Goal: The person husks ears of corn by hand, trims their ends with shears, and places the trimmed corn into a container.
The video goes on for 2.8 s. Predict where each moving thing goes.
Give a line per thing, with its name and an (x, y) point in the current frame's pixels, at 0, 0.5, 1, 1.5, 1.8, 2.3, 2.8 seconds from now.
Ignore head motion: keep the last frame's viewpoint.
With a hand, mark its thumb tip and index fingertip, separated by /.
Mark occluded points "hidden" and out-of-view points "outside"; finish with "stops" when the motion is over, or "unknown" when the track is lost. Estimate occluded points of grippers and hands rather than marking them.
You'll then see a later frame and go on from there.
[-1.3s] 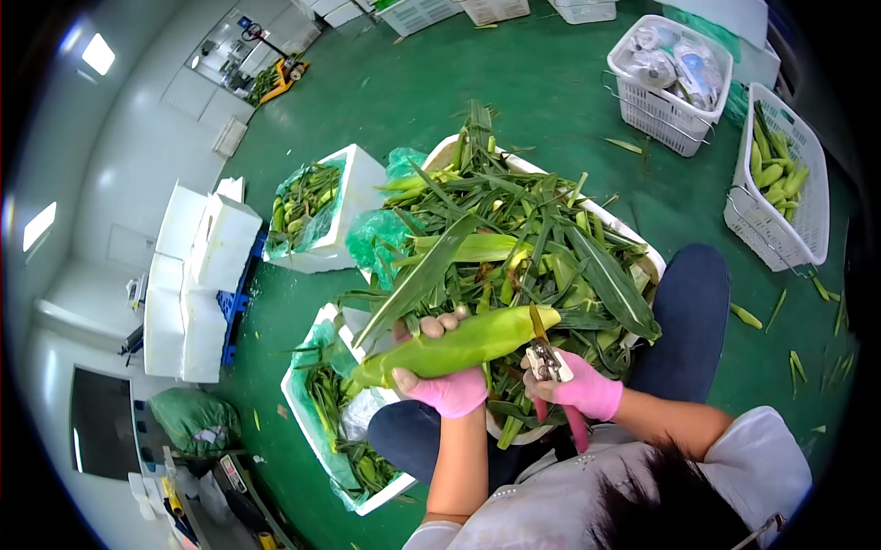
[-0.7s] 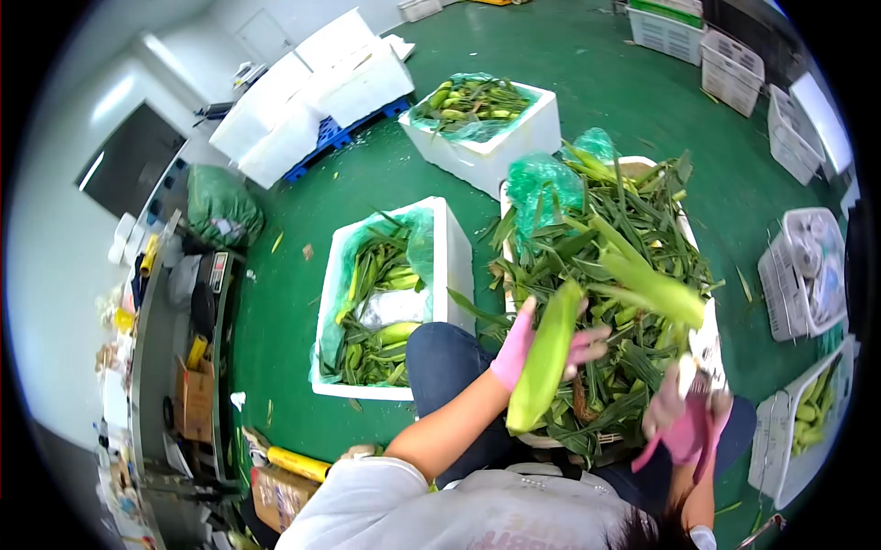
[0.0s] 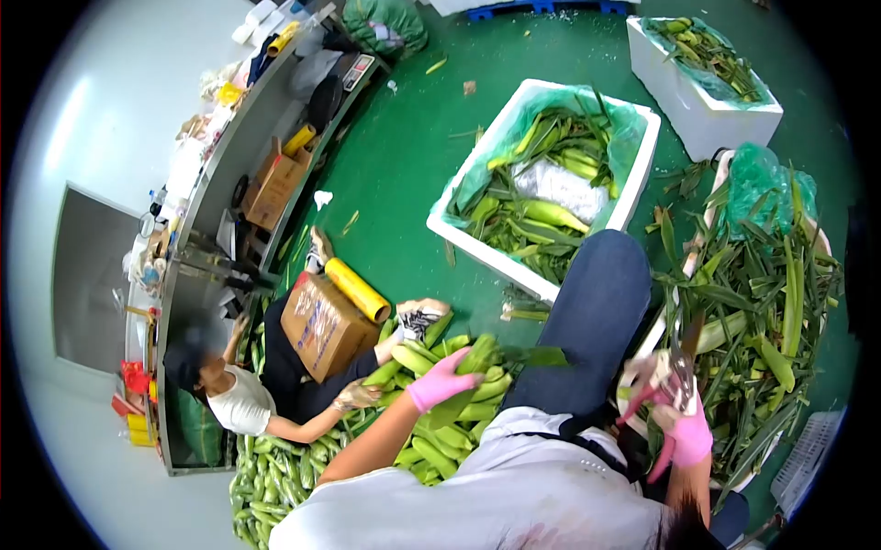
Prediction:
ear of corn in green husk: (468, 374) (448, 376) hidden hidden hidden hidden hidden
ear of corn in green husk: (551, 214) (551, 214) (551, 214) (556, 216) (557, 222) (519, 139) (786, 398)
pink-handled pruning shears: (668, 388) (615, 383) (667, 433) (701, 468) (710, 447) (703, 438) (756, 450)
left hand: (481, 381)/(472, 352) (449, 364)/(461, 352) (471, 301)/(472, 289) (552, 227)/(543, 202) (549, 235)/(543, 207) (471, 105)/(512, 102) (790, 400)/(773, 382)
right hand: (653, 417)/(646, 364) (596, 403)/(595, 366) unknown

